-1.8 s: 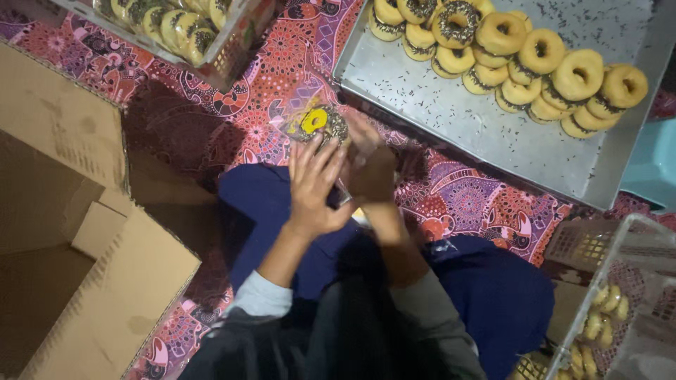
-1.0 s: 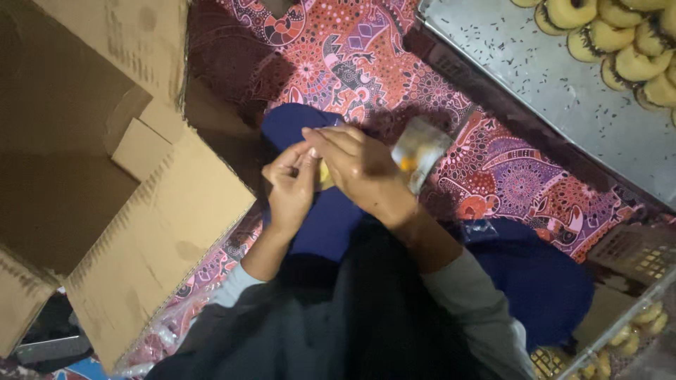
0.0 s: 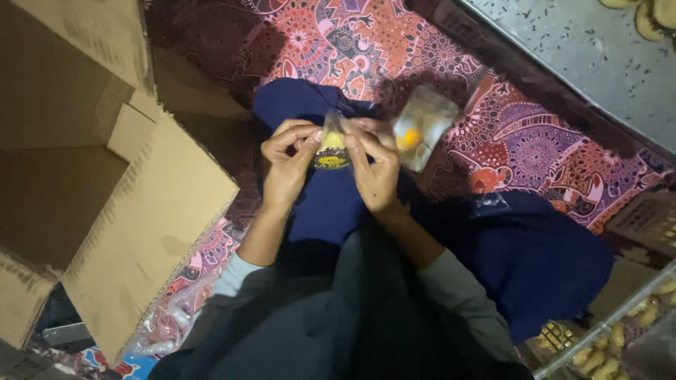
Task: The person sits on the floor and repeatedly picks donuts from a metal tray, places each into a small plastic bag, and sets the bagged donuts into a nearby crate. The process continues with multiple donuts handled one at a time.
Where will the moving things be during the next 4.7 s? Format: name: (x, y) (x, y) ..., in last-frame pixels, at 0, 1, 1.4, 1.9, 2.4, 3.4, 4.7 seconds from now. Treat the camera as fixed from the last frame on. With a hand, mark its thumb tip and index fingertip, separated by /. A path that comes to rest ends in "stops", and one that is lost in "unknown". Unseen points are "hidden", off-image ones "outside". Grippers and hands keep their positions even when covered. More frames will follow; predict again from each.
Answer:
chocolate sprinkle donut: (332, 151) hidden hidden hidden (484, 139) stops
chocolate sprinkle donut: hidden hidden hidden hidden outside (313, 144) (329, 134)
small clear plastic bag with yellow logo: (332, 148) hidden hidden hidden (484, 139) stops
small clear plastic bag with yellow logo: hidden (433, 117) (465, 79) outside outside (317, 141) (324, 135)
left hand: (317, 134)/(320, 131) (432, 112)/(440, 105) (449, 53)/(452, 13) outside outside (300, 106)/(308, 96) (301, 130)/(300, 141)
right hand: (350, 134)/(346, 121) (477, 120)/(498, 128) (486, 87)/(502, 67) outside outside (313, 124)/(319, 122) (343, 129)/(347, 135)

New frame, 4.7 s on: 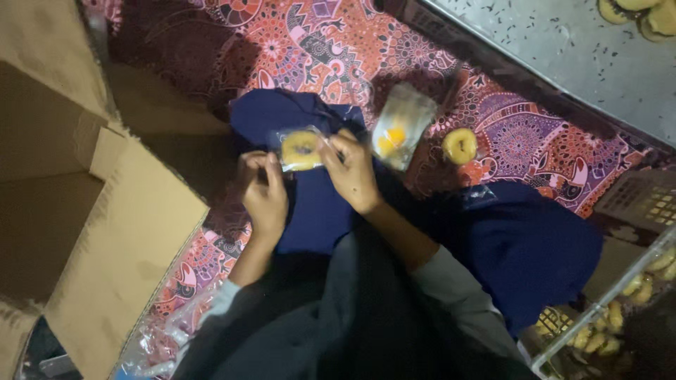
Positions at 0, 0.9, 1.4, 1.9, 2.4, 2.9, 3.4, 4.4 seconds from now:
chocolate sprinkle donut: (301, 150) hidden hidden hidden hidden hidden (476, 138) (476, 138)
chocolate sprinkle donut: outside outside outside outside outside outside (311, 132) (295, 156)
small clear plastic bag with yellow logo: (300, 149) hidden hidden hidden hidden hidden (476, 138) (476, 138)
small clear plastic bag with yellow logo: hidden (419, 101) (452, 17) outside outside outside (316, 133) (306, 151)
left hand: (272, 148)/(273, 160) (430, 96)/(440, 85) (434, 64)/(439, 40) outside outside (411, 2)/outside (298, 112)/(300, 108) (285, 143)/(293, 136)
right hand: (319, 141)/(325, 146) (440, 94)/(436, 81) (452, 56)/(456, 26) outside (434, 26)/outside outside (330, 121)/(344, 112) (314, 83)/(301, 61)

